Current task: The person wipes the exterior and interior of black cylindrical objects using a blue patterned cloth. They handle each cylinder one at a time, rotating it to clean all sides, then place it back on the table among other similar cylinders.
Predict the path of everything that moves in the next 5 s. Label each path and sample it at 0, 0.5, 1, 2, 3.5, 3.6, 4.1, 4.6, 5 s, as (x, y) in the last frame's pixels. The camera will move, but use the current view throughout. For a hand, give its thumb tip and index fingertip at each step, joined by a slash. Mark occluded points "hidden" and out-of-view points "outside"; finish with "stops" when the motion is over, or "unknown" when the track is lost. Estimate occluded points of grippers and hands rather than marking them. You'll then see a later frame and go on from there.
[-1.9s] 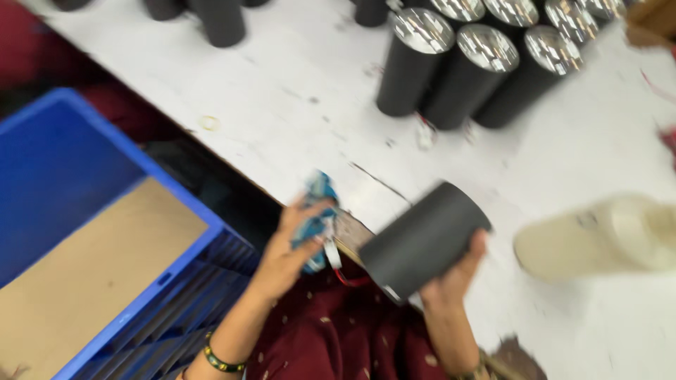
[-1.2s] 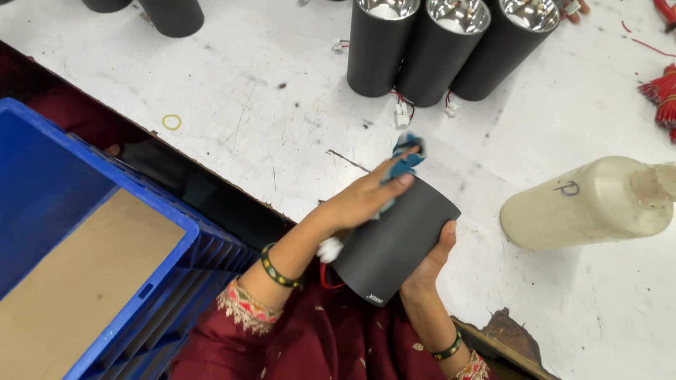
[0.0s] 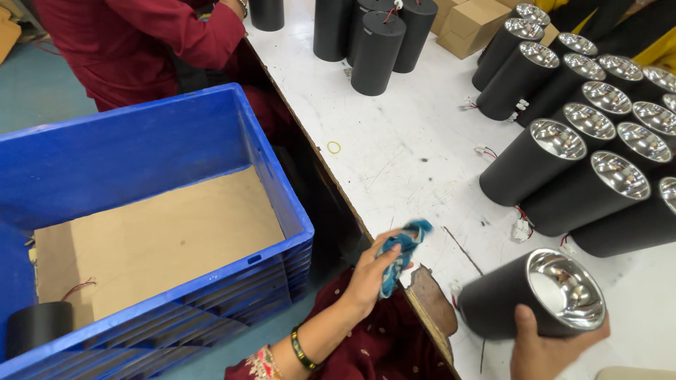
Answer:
blue patterned cloth: (401, 251) (436, 316) (471, 374) outside (416, 289) (441, 289) (430, 278) (456, 308) (562, 311)
black cylindrical light: (528, 298) (529, 282) (529, 282) (529, 282) (501, 313) (507, 324) (506, 333) (506, 336) (502, 356)
translucent white plastic bottle: (634, 375) (634, 375) outside outside outside stops
left hand: (409, 247)/(415, 235) (420, 293)/(441, 305) (461, 334)/(484, 350) (483, 352)/(507, 366) (424, 277)/(437, 245) (443, 284)/(456, 252) (440, 282)/(461, 250) (495, 313)/(497, 298) (550, 334)/(583, 293)
right hand: (529, 301)/(600, 298) outside outside (562, 372)/outside (545, 328)/(518, 296) (549, 336)/(518, 300) (552, 354)/(516, 312) (548, 361)/(515, 315) (544, 358)/(537, 309)

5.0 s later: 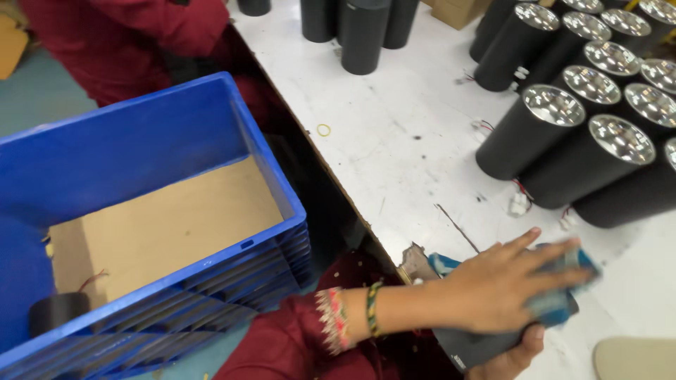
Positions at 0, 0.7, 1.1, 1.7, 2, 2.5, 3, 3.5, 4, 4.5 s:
blue patterned cloth: (549, 285) (417, 328) (432, 310) (480, 281) (420, 323) (414, 305) (497, 247) (515, 284) (486, 320) (420, 287)
black cylindrical light: (491, 332) (504, 317) (501, 308) (476, 339) (496, 331) (487, 319) (459, 323) (453, 340) (498, 292) (483, 319)
left hand: (538, 309)/(571, 265) (431, 302)/(455, 298) (455, 360)/(462, 306) (479, 319)/(505, 289) (437, 335)/(455, 320) (433, 343)/(436, 297) (507, 286)/(524, 256) (517, 313)/(540, 277) (502, 355)/(533, 321) (418, 276)/(445, 271)
right hand: (532, 333)/(528, 285) (555, 328)/(536, 262) (556, 344)/(517, 283) (541, 359)/(499, 302) (565, 360)/(512, 294) (558, 352)/(505, 286) (530, 330)/(492, 276) (530, 328)/(518, 279) (520, 319)/(533, 278) (504, 316)/(541, 273)

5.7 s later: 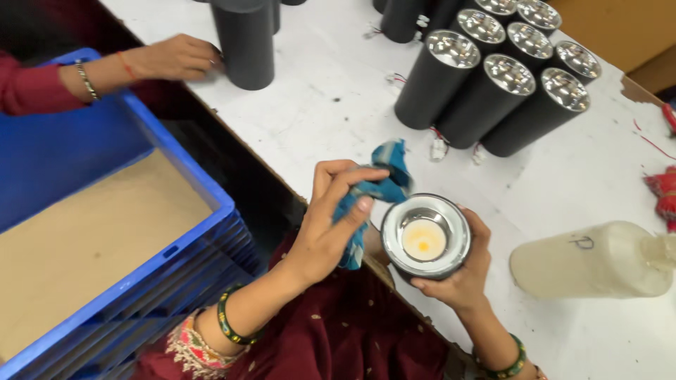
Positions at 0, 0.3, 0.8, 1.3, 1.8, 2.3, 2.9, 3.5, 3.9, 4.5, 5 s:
blue patterned cloth: (370, 195) (422, 233) (384, 269) (391, 288) (348, 295) (373, 269) (412, 236) (359, 249) (335, 274) (389, 237) (388, 241)
black cylindrical light: (425, 239) (436, 254) (404, 250) (398, 255) (393, 256) (399, 248) (392, 277) (397, 259) (392, 255) (406, 249) (415, 252)
left hand: (377, 209)/(383, 186) (397, 277)/(412, 246) (390, 337)/(413, 250) (370, 310)/(381, 238) (343, 216)/(347, 197) (350, 294)/(398, 256) (377, 200)/(389, 245) (344, 301)/(366, 268) (310, 254)/(315, 240) (366, 258)/(372, 231) (395, 327)/(394, 252)
right hand: (412, 275)/(466, 210) (410, 287)/(464, 217) (389, 295)/(421, 212) (393, 270)/(421, 215) (383, 257)/(386, 229) (390, 292)/(419, 207) (399, 318)/(411, 230) (384, 308)/(408, 218) (383, 291)/(408, 213) (394, 289)/(423, 204) (393, 289)/(425, 209)

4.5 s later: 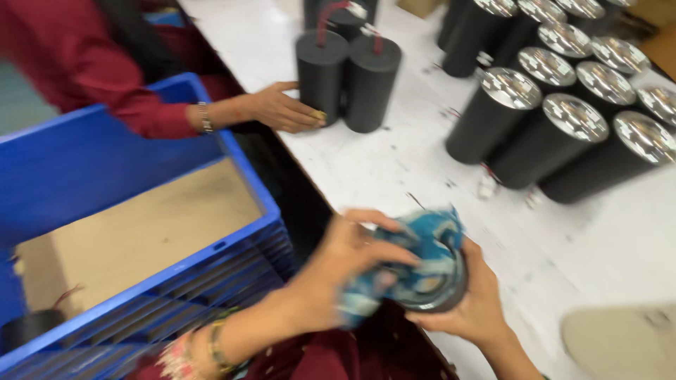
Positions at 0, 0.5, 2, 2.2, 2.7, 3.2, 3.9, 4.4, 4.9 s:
blue patterned cloth: (412, 259) (411, 263) (393, 276) (396, 283) (392, 310) (419, 278) (381, 290) (396, 277) (405, 283)
black cylindrical light: (431, 277) (439, 281) (409, 302) (406, 311) (415, 289) (407, 272) (408, 288) (421, 286) (418, 282)
left hand: (386, 275)/(396, 250) (406, 348)/(415, 275) (366, 270)/(383, 285) (366, 263)/(376, 277) (373, 331)/(390, 294) (389, 287)/(390, 278) (364, 287)/(372, 267) (376, 299)/(390, 292) (394, 300)/(405, 279)
right hand: (413, 314)/(454, 234) (413, 315)/(456, 239) (401, 326)/(424, 252) (399, 315)/(419, 253) (394, 331)/(426, 248) (396, 329)/(422, 251) (379, 325)/(412, 246) (387, 323)/(424, 241) (395, 322)/(429, 242)

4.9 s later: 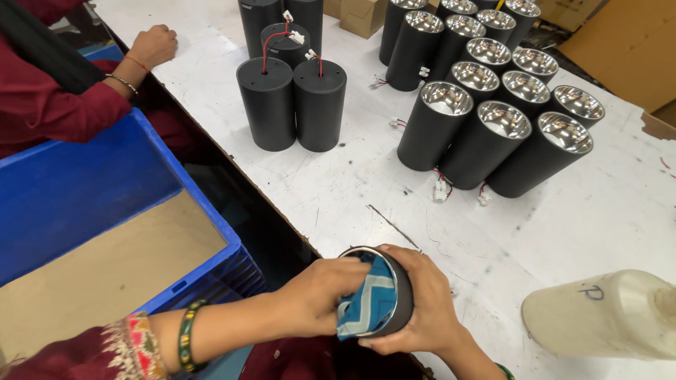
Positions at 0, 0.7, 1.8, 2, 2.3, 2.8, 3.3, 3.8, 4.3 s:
blue patterned cloth: (367, 298) (367, 309) (396, 303) (391, 309) (383, 299) (378, 287) (362, 293) (351, 310) (252, 226)
black cylindrical light: (380, 293) (381, 292) (410, 288) (402, 297) (403, 306) (383, 298) (380, 301) (363, 307) (433, 294)
left hand: (358, 318)/(366, 294) (360, 325)/(385, 303) (359, 371)/(391, 317) (341, 339)/(384, 315) (360, 278)/(387, 284) (340, 320)/(349, 296) (357, 360)/(345, 328) (339, 352)/(342, 324) (245, 222)/(249, 212)
right hand: (363, 339)/(384, 250) (366, 334)/(389, 249) (396, 330)/(420, 246) (393, 346)/(410, 252) (386, 343)/(407, 253) (373, 345)/(401, 255) (357, 348)/(385, 256) (351, 349)/(378, 262) (418, 334)/(462, 257)

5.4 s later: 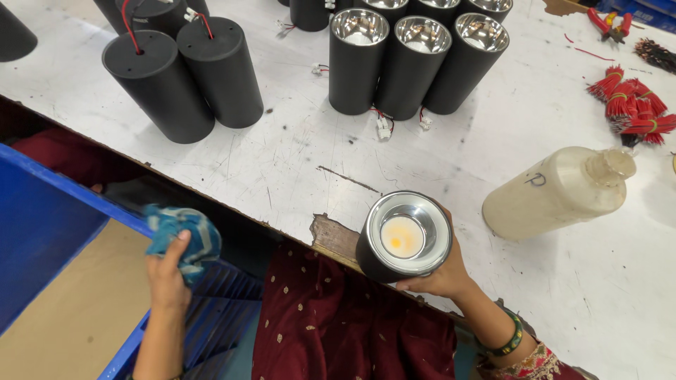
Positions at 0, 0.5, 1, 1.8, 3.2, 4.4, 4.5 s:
blue patterned cloth: (186, 241) (360, 184) (427, 182) (240, 203) (168, 239) (167, 237) (153, 239)
black cylindrical light: (404, 239) (406, 238) (413, 240) (400, 237) outside outside outside
black cylindrical light: (224, 72) (224, 72) (224, 72) (224, 72) (224, 72) (280, 112) (327, 150)
left hand: (187, 231)/(186, 218) (354, 223)/(357, 192) (401, 184)/(411, 165) (252, 202)/(247, 196) (172, 234)/(173, 235) (159, 233)/(164, 228) (156, 234)/(156, 228)
right hand: (399, 288)/(425, 201) (396, 286)/(421, 204) (399, 281)/(420, 204) (390, 280)/(404, 210) outside (275, 127)/(298, 45) (321, 183)/(342, 87)

